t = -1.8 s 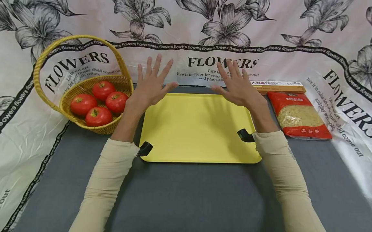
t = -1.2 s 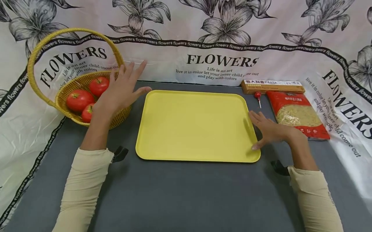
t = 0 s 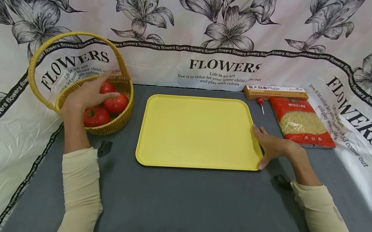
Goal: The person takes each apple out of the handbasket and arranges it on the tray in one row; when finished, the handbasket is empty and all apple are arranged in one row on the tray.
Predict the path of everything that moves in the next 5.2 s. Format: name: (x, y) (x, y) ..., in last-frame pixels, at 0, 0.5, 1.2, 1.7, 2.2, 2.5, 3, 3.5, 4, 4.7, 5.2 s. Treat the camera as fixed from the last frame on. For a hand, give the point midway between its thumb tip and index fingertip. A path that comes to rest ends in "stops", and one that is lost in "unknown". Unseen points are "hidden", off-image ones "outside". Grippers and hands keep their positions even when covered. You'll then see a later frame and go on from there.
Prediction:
red apple: (116, 103) (118, 102) (119, 102) (119, 103) (118, 102) (115, 100) (112, 95) (124, 90) (158, 84) (214, 89) (234, 97)
left hand: (121, 82) (124, 98) (126, 104) (126, 105) (125, 102) (121, 100) (119, 95) (132, 90) (164, 86) (220, 91) (239, 98)

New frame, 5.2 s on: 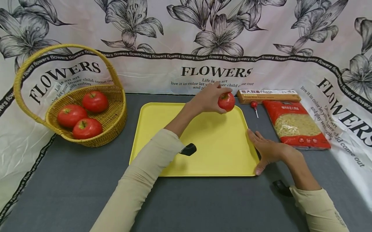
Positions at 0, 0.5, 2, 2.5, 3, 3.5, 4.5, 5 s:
red apple: (226, 102) (231, 107) (235, 108) stops
left hand: (231, 102) (234, 107) (224, 98) (196, 95) (159, 88) (123, 80) (98, 92) (94, 115)

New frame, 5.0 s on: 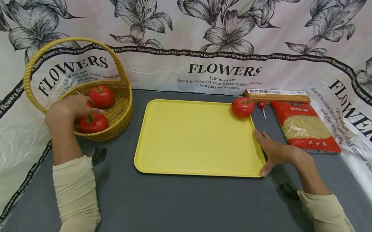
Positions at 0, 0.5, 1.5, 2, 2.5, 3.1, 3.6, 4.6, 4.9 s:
red apple: (94, 124) (109, 119) (106, 99) (110, 88) (149, 90) (182, 92) (217, 93) (220, 105) (221, 106)
left hand: (101, 110) (120, 114) (116, 97) (122, 84) (156, 86) (189, 93) (224, 94) (226, 105) (228, 106)

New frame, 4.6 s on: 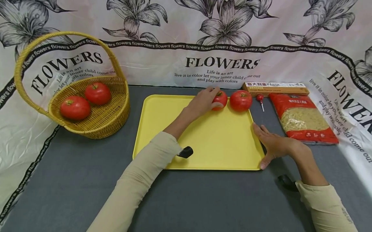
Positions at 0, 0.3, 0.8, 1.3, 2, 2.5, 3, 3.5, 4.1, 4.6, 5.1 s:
red apple: (98, 93) (98, 93) (98, 93) (98, 93) (98, 93) (98, 93) (98, 93) (99, 93) (107, 96) stops
left hand: (224, 100) (226, 100) (227, 99) (222, 92) (182, 84) (146, 75) (107, 73) (106, 90) (113, 90) (116, 94) (115, 93)

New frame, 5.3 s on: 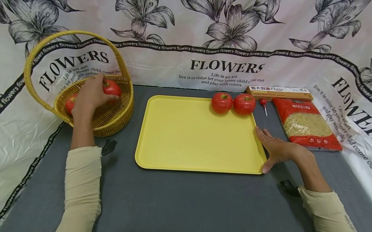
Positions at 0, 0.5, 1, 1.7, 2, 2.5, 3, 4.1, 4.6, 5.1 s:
red apple: (110, 90) (108, 84) (118, 81) (150, 86) (171, 87) (198, 95) (199, 99) stops
left hand: (117, 90) (115, 85) (124, 84) (157, 90) (177, 90) (203, 97) (204, 102) (188, 88) (155, 81) (118, 78)

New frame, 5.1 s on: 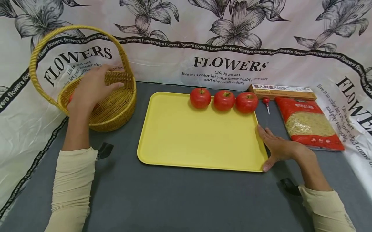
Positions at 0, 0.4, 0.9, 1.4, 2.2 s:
red apple: (82, 102) (82, 102) (95, 101) (103, 101) (115, 86)
left hand: (121, 75) (104, 80) (113, 93) (113, 99) (125, 82)

